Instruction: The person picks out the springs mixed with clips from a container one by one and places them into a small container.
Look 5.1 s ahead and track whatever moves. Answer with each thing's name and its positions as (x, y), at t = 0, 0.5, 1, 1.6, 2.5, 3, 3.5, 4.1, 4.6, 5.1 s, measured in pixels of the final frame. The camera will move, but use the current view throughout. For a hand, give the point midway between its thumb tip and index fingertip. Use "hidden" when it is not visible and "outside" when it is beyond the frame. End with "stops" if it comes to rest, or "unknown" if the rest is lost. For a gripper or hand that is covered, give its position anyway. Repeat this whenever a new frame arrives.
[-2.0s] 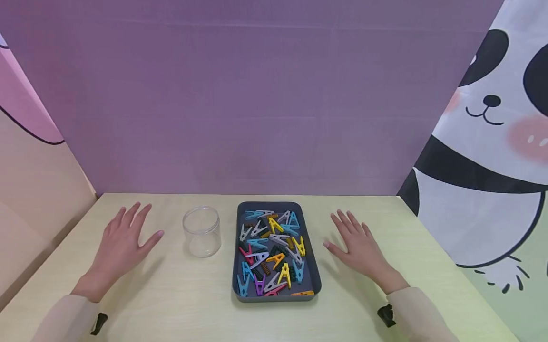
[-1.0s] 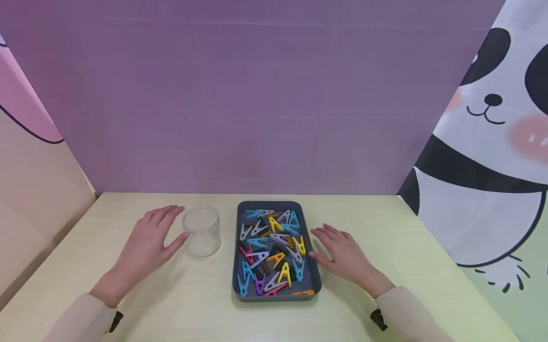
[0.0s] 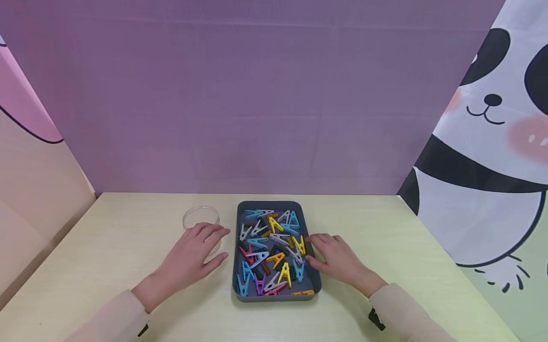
brown spring: (266, 269) (266, 269) (266, 269) (266, 269) (267, 268) (267, 267) (267, 266) (262, 261) (250, 243) (231, 222)
left hand: (240, 240) (253, 248) (264, 255) (274, 260) (279, 265) (280, 266) (280, 266) (275, 259) (262, 242) (243, 223)

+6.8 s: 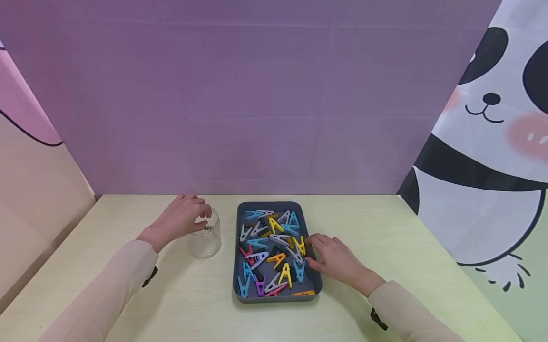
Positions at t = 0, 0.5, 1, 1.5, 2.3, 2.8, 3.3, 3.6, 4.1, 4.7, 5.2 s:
left hand: (220, 220) (221, 220) (227, 215) (246, 228) (265, 257) (274, 268) (276, 273) stops

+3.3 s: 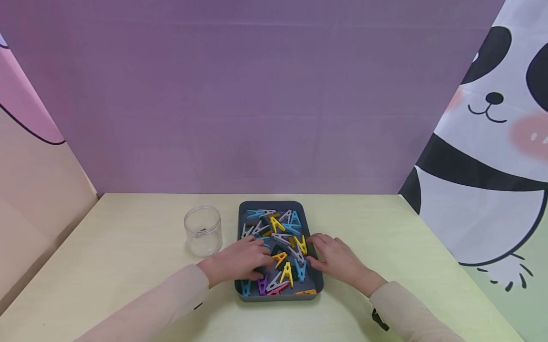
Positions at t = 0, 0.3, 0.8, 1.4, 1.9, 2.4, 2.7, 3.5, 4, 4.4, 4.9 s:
black spring: (261, 272) (261, 272) (262, 270) (262, 270) (263, 270) (262, 269) (262, 268) (263, 268) (263, 262) (255, 249) (243, 229)
left hand: (278, 271) (277, 271) (279, 270) (280, 270) (281, 270) (281, 270) (281, 269) (281, 268) (280, 263) (273, 249) (258, 227)

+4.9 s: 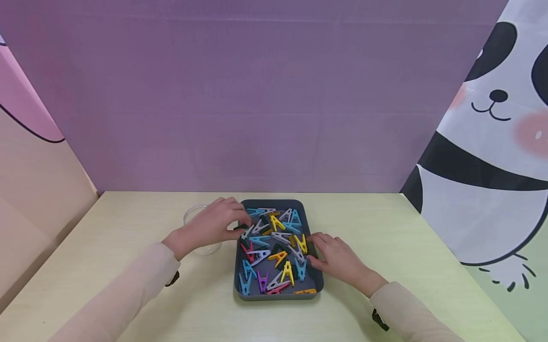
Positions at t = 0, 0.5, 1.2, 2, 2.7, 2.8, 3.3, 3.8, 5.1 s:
black spring: (242, 228) (219, 211) (208, 215) (216, 233) stops
left hand: (258, 227) (237, 212) (225, 214) (223, 216) (225, 216) (227, 215) (244, 221) (260, 237) (272, 248)

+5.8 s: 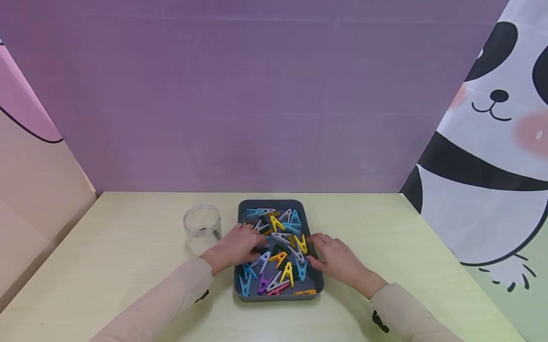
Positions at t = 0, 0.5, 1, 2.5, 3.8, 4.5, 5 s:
black spring: (256, 250) (256, 250) (255, 249) (226, 217) (207, 222) (214, 237) (214, 237)
left hand: (274, 250) (275, 249) (274, 247) (239, 216) (223, 217) (223, 216) (231, 214)

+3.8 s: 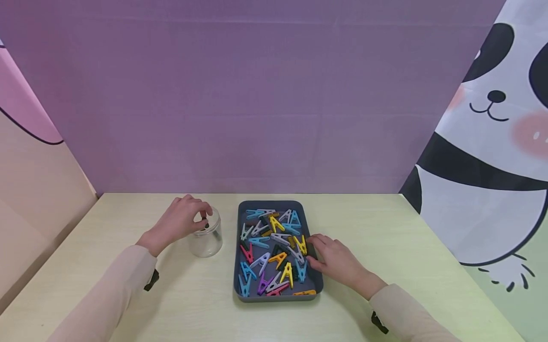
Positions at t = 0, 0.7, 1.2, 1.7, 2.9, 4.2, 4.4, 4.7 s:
black spring: (206, 222) (213, 237) (213, 237) hidden hidden hidden hidden hidden
left hand: (222, 218) (223, 217) (230, 215) (245, 221) (263, 242) stops

